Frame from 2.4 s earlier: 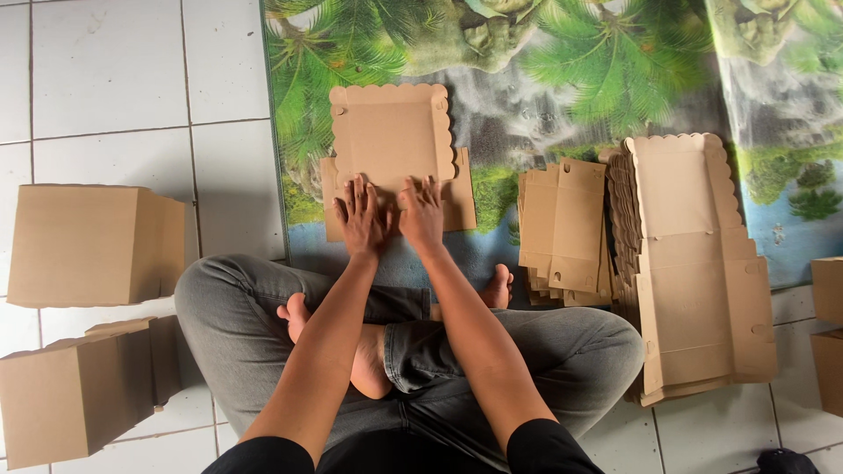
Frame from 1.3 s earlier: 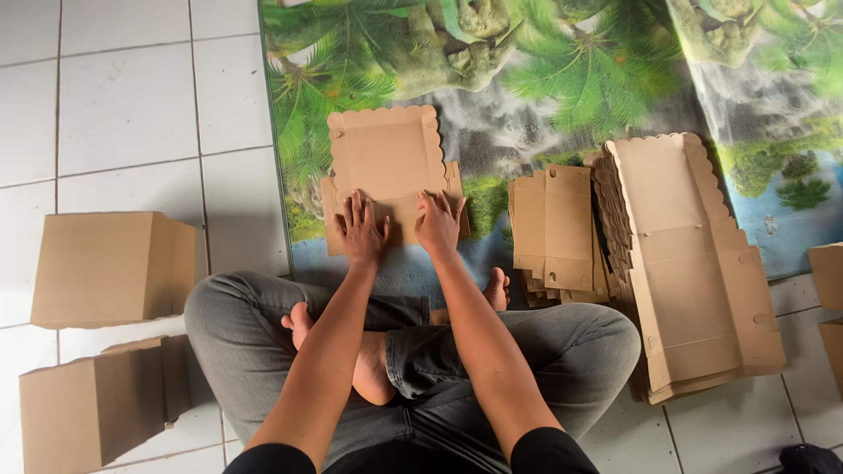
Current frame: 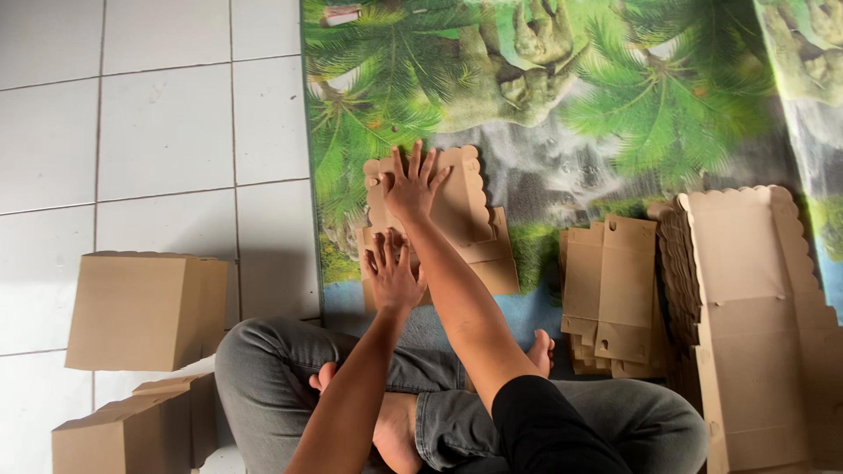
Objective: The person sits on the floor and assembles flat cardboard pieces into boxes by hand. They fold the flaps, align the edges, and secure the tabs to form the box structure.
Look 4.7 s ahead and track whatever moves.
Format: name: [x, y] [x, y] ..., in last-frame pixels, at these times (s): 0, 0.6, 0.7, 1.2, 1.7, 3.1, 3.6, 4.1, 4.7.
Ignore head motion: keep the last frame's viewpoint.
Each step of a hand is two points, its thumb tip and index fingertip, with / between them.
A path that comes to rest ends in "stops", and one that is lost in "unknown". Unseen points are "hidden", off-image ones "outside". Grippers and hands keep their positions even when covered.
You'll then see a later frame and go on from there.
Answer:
left hand: [422, 267]/[406, 239] [423, 266]/[401, 238] [423, 267]/[401, 238] [438, 262]/[429, 232] [458, 191]/[438, 163] [452, 213]/[421, 181] [462, 178]/[444, 148] [464, 202]/[459, 176] [363, 229]/[351, 209]
right hand: [383, 172]/[397, 148] [422, 220]/[437, 192] [430, 235]/[441, 206] [456, 258]/[461, 228] [454, 255]/[461, 226] [453, 261]/[460, 228] [454, 252]/[462, 224] [456, 255]/[462, 223] [478, 255]/[480, 235]

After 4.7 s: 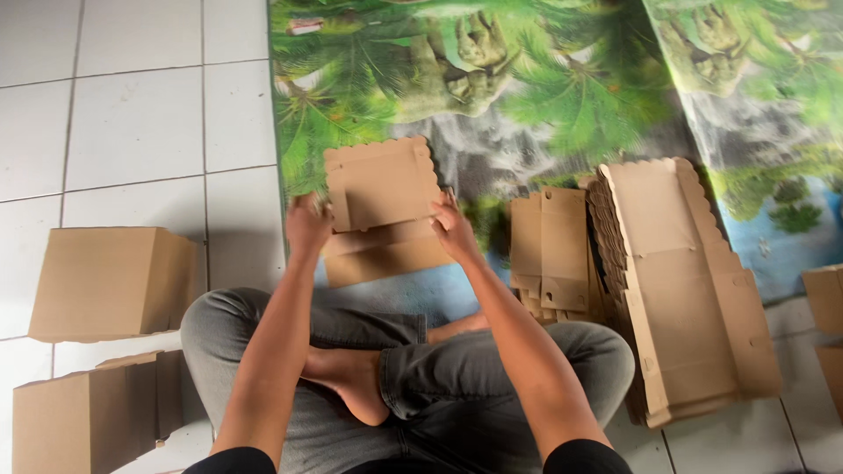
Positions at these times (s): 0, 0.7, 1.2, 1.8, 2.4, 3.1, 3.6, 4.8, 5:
scalloped cardboard box blank: [383, 211] [385, 201] [355, 196] [334, 195] [330, 203] stops
left hand: [323, 205]/[311, 187] [333, 203]/[292, 225] [278, 208]/[271, 213] [380, 220]/[371, 187] [391, 226]/[360, 202] [412, 242]/[413, 215] [411, 245]/[419, 225] [412, 249]/[421, 234] [410, 248]/[422, 233]
right hand: [429, 217]/[430, 201] [413, 251]/[435, 227] [395, 264]/[409, 258] [424, 260]/[414, 237] [434, 250]/[435, 238] [427, 289]/[426, 244] [438, 250]/[434, 236] [441, 273]/[439, 247] [441, 273]/[440, 248]

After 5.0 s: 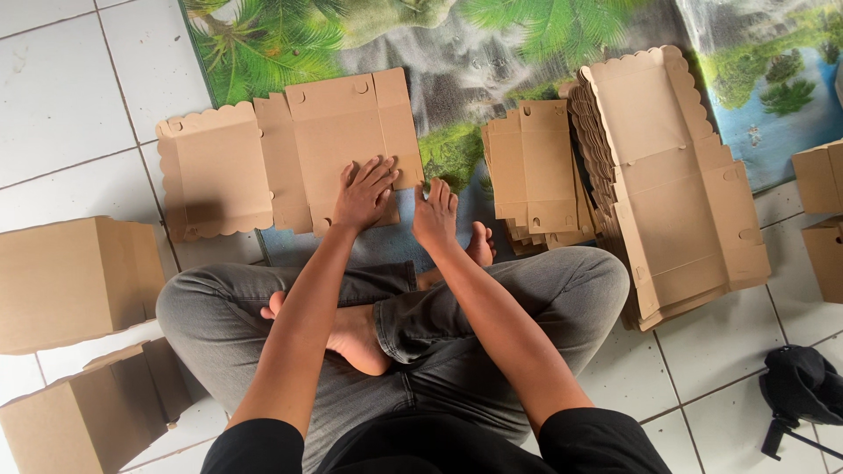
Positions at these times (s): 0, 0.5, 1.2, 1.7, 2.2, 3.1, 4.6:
left hand: [387, 192]/[398, 174] [384, 193]/[397, 176] [394, 183]/[396, 177] [393, 186]/[396, 177] [390, 189]/[401, 175] [362, 204]/[369, 186] [331, 177]/[298, 189]
right hand: [424, 214]/[419, 188] [421, 219]/[406, 192] [410, 223]/[401, 189] [410, 226]/[399, 193] [419, 220]/[411, 182] [422, 204]/[408, 178] [346, 230]/[322, 202]

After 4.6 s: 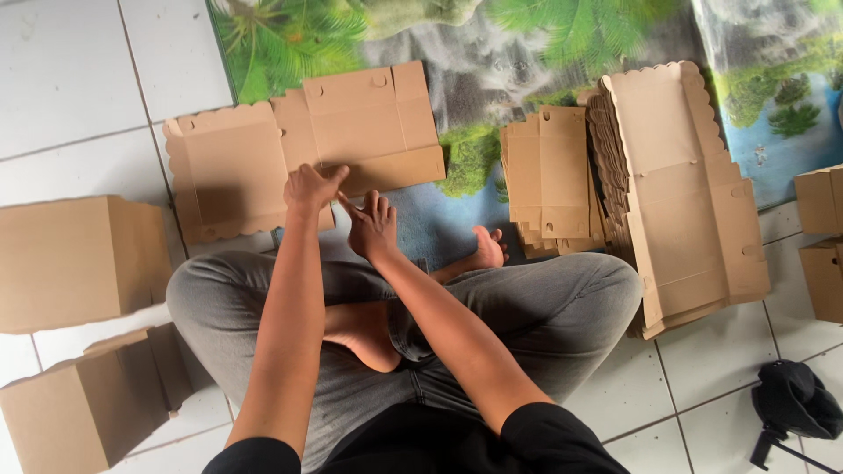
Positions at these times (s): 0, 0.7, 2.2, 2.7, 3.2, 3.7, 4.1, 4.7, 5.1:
right hand: [361, 225]/[339, 195] [425, 218]/[415, 182] [347, 222]/[330, 202] [403, 223]/[398, 184] [407, 182]/[440, 133] [387, 212]/[393, 198] [332, 227]/[351, 215] [383, 207]/[401, 211] [352, 225]/[368, 221]

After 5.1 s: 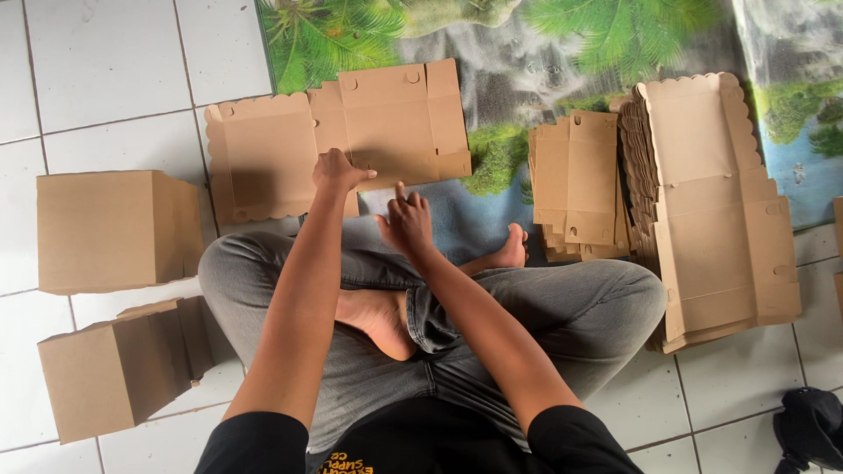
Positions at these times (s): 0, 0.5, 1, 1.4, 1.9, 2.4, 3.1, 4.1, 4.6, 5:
scalloped cardboard box blank: [339, 138] [340, 138] [339, 139] [339, 139] [335, 140] [335, 139] [337, 142] [402, 122] stops
left hand: [379, 176]/[344, 166] [379, 178]/[345, 166] [378, 177]/[344, 167] [379, 177]/[345, 167] [380, 173]/[344, 165] [377, 175]/[343, 165] [377, 176]/[343, 169] [415, 164]/[404, 152] [409, 200]/[406, 179] [390, 179]/[385, 168]
right hand: [377, 215]/[393, 212] [367, 216]/[370, 217] [414, 214]/[419, 207] [417, 208]/[427, 206] [389, 199]/[406, 201] [362, 213]/[369, 214] [410, 219]/[425, 204] [433, 226]/[438, 214] [433, 230]/[439, 218] [427, 226]/[430, 214]

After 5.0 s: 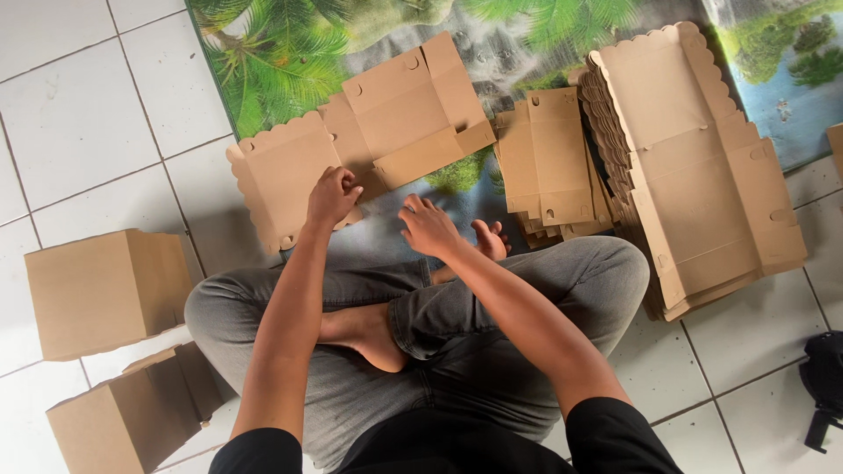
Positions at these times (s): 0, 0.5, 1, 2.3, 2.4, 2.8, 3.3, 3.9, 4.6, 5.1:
right hand: [402, 232]/[404, 220] [407, 224]/[400, 226] [397, 230]/[394, 225] [373, 237]/[367, 236] [377, 237]/[373, 236] [391, 236]/[385, 235] [394, 222]/[389, 224] [392, 228]/[387, 229] [386, 235]/[381, 234] [397, 218]/[394, 228]

